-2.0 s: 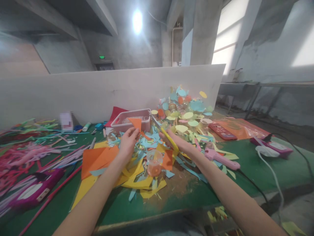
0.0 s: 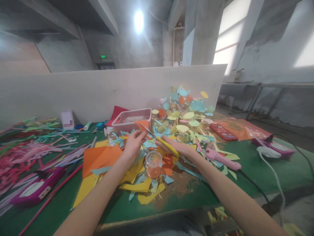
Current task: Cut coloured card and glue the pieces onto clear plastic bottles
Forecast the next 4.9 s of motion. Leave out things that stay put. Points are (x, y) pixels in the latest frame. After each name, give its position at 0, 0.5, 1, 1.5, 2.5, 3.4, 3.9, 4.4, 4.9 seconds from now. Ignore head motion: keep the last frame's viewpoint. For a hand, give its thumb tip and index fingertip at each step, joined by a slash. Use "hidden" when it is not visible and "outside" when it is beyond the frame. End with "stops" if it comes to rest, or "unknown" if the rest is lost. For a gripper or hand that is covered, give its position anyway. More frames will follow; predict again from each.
small orange card piece: (143, 125) (144, 126) (146, 126) (147, 127) (148, 129) (148, 131) (147, 131) (148, 127) (147, 126)

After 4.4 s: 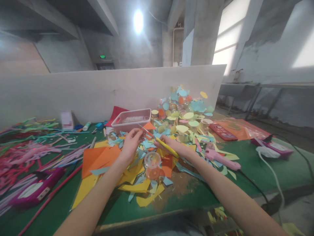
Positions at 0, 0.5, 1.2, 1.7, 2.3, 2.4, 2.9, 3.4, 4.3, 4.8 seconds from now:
small orange card piece: (148, 128) (147, 126) hidden hidden (150, 127) (154, 130) (158, 132) (159, 135) (157, 137) (155, 135)
yellow and red handled scissors: (158, 140) (159, 141) (167, 139) (167, 142) hidden hidden hidden hidden hidden hidden
left hand: (145, 130)/(142, 133) (145, 131)/(143, 135) (140, 132)/(136, 125) (155, 136)/(156, 137) (150, 127)/(151, 129) (153, 130)/(154, 132) (153, 128)/(153, 123) (155, 139)/(159, 132) (151, 135)/(151, 133) (153, 134)/(152, 128)
right hand: (153, 146)/(161, 146) (152, 145)/(161, 146) (165, 138)/(169, 139) (169, 142)/(173, 139) (157, 134)/(158, 135) (156, 132)/(156, 136) (158, 134)/(156, 139) (157, 135)/(160, 143) (153, 142)/(154, 136) (160, 133)/(161, 140)

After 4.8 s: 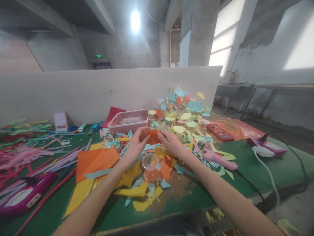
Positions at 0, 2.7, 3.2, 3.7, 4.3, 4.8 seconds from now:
small orange card piece: (153, 136) (100, 155) (105, 155) (109, 156) stops
pink hot glue gun: (217, 158) (213, 153) (201, 149) (179, 160) stops
left hand: (151, 136)/(149, 129) (94, 161)/(87, 160) (102, 160)/(96, 160) (104, 161)/(102, 162) stops
right hand: (157, 134)/(159, 142) (219, 155)/(216, 154) (203, 159)/(209, 171) (183, 171)/(198, 187) stops

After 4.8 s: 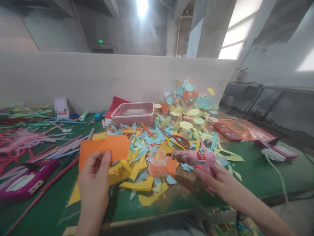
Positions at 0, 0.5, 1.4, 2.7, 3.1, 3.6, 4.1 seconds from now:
pink hot glue gun: (198, 159) (198, 157) (185, 149) (182, 151) (179, 154) stops
right hand: (192, 169)/(206, 184) (191, 167)/(201, 181) (179, 159)/(194, 171) (177, 161)/(192, 172) (174, 164)/(189, 173) (174, 165)/(189, 174) (174, 167)/(185, 175)

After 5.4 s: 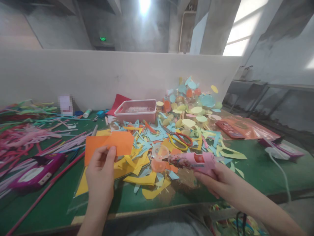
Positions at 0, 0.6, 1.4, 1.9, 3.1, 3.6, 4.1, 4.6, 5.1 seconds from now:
small orange card piece: (119, 143) (117, 143) (163, 143) (163, 148) (161, 153) (161, 153) (155, 157) stops
pink hot glue gun: (196, 162) (210, 156) (210, 159) stops
left hand: (115, 147)/(111, 149) (114, 146)/(111, 148) (151, 142)/(148, 141) (148, 143)/(147, 141) (150, 147)/(146, 156) (145, 145)/(141, 155) (128, 149)/(126, 159) stops
right hand: (189, 172)/(188, 172) (202, 164)/(196, 161) (180, 141)/(179, 152) (172, 142)/(181, 151) (171, 147)/(179, 154) (171, 142)/(176, 153) (142, 178)/(150, 145) stops

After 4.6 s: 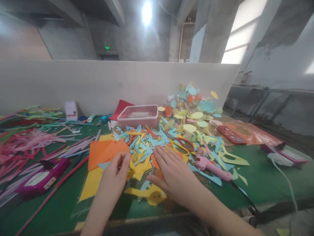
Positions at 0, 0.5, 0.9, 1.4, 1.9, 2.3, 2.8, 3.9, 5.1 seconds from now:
small orange card piece: (156, 162) (157, 163) (158, 161) (159, 164) (157, 161) (156, 161) (164, 160) (155, 144) (142, 125)
yellow and red handled scissors: (180, 144) (180, 144) (180, 144) (180, 144) (180, 144) (180, 144) (180, 144) (176, 141) (170, 128)
left hand: (131, 154)/(129, 163) (132, 154)/(129, 162) (133, 154)/(131, 161) (132, 154)/(130, 161) (133, 154)/(132, 159) (132, 154)/(131, 158) (136, 154)/(135, 159) (156, 141)/(154, 142) (142, 123)/(140, 123)
right hand: (146, 179)/(153, 150) (145, 181)/(153, 150) (147, 179)/(157, 147) (144, 183)/(151, 153) (145, 177)/(154, 149) (144, 177)/(154, 150) (197, 140)/(181, 126) (180, 139)/(181, 142) (173, 133)/(175, 128)

